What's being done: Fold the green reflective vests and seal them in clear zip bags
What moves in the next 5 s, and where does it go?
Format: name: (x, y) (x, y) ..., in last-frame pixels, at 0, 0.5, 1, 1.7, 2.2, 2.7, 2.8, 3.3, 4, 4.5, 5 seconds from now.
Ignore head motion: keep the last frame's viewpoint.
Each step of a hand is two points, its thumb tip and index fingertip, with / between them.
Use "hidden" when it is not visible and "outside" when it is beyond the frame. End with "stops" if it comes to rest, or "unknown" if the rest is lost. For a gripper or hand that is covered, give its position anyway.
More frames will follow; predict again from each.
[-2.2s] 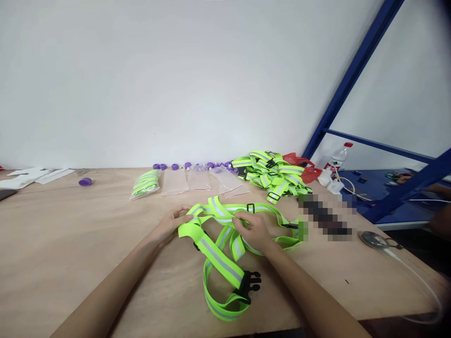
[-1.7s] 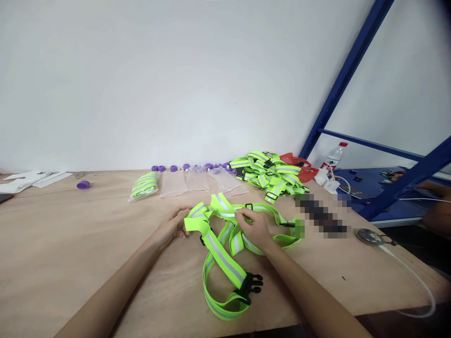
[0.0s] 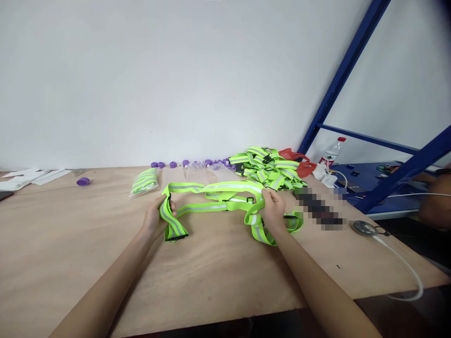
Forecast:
green reflective strap vest: (222, 199) (218, 213) (214, 218) (214, 218) (212, 221) (210, 218) (208, 217) (207, 217) (210, 231) (214, 231) (232, 247)
left hand: (170, 193)/(169, 200) (183, 206)/(179, 213) (183, 227)/(181, 229) (185, 219)/(178, 226) (174, 223)/(172, 226) (139, 209)/(144, 205) (147, 203)/(152, 197) (186, 210)/(186, 207) (153, 166)/(160, 187) (113, 109)/(131, 158) (167, 74)/(215, 145)
right hand: (263, 188)/(261, 198) (252, 192)/(245, 201) (249, 194)/(244, 204) (250, 195)/(245, 204) (254, 193)/(247, 202) (256, 193)/(253, 193) (251, 198)/(248, 194) (249, 205)/(245, 196) (258, 198)/(258, 198) (290, 185)/(294, 192) (252, 230)/(260, 195)

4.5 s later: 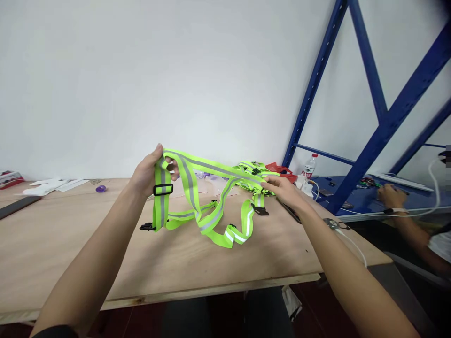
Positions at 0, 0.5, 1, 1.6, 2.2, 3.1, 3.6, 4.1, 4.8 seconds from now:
green reflective strap vest: (210, 208) (220, 214) (227, 199) (230, 210) (226, 223) (236, 182) (195, 179) (224, 201) (230, 211)
left hand: (164, 139)/(167, 162) (196, 133)/(210, 155) (170, 139)/(174, 155) (200, 159)/(193, 170) (246, 114)/(229, 137) (198, 127)/(187, 88) (158, 137)/(165, 115) (151, 156)/(149, 155) (197, 202)/(185, 210)
right hand: (261, 183)/(265, 189) (236, 215)/(242, 191) (269, 148)/(247, 175) (255, 126)/(238, 134) (266, 113)/(263, 116) (249, 152)/(253, 161) (270, 159)/(269, 155) (301, 150)/(294, 158) (272, 147)/(276, 151)

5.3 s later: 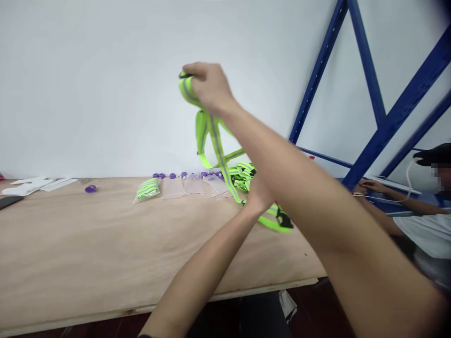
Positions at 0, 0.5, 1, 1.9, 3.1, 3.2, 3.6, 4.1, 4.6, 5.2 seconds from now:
green reflective strap vest: (223, 161) (211, 220) (212, 220) (210, 221) (207, 216) stops
right hand: (187, 86)/(182, 75) (167, 234)/(153, 228) (288, 228)/(289, 230) (288, 239)/(294, 234) (310, 222)/(314, 227) (310, 223)/(310, 224) (310, 230)/(300, 226) (317, 229)/(313, 224) (296, 238)/(296, 225) (293, 258)/(294, 247)

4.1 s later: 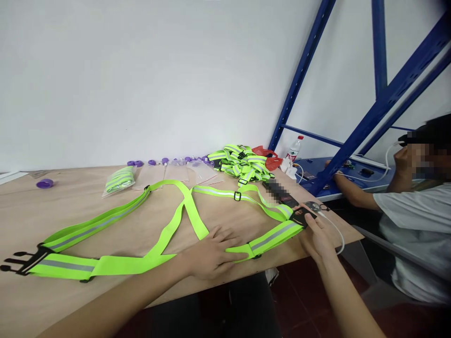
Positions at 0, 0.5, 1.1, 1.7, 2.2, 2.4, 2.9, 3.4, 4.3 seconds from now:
left hand: (233, 267)/(252, 256) (231, 265)/(248, 256) (234, 263)/(248, 250) (242, 268)/(258, 260) (236, 244)/(234, 216) (228, 248)/(228, 232) (219, 258)/(221, 245) (218, 257)/(219, 244) (215, 259)/(214, 249)
right hand: (304, 212)/(300, 206) (283, 223)/(283, 209) (279, 243)/(280, 230) (298, 216)/(298, 223) (253, 225)/(240, 217) (233, 240)/(221, 234) (263, 251)/(258, 229) (267, 247)/(263, 229) (271, 249)/(262, 235)

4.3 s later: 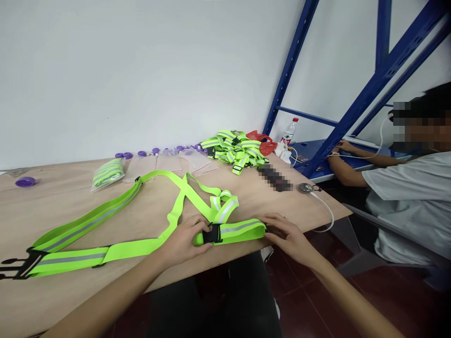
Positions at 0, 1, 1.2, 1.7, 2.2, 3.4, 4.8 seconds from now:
left hand: (211, 244)/(210, 235) (210, 246)/(210, 236) (211, 246)/(211, 235) (211, 248)/(209, 237) (212, 247)/(210, 236) (219, 244)/(209, 236) (212, 208)/(204, 212)
right hand: (265, 231)/(256, 218) (228, 191)/(230, 192) (219, 200)/(224, 194) (225, 169)/(229, 167) (222, 157)/(227, 155) (219, 180)/(226, 185) (223, 180)/(219, 180)

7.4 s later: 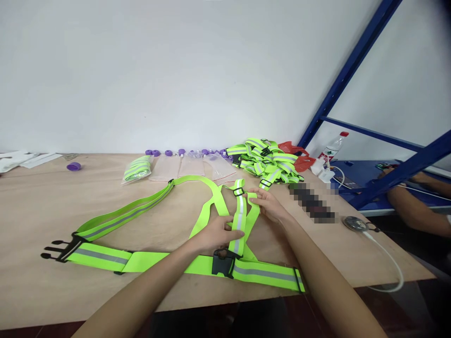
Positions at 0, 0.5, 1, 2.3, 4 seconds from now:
green reflective strap vest: (214, 199) (214, 200) (217, 201) (224, 205) (222, 203)
left hand: (251, 234)/(244, 230) (244, 235)/(240, 236) (251, 238)/(247, 237) (253, 245)/(246, 247) (255, 241)/(248, 247)
right hand: (249, 199)/(248, 192) (251, 196)/(252, 180) (260, 197)/(261, 178) (272, 188)/(270, 177) (259, 185)/(258, 183)

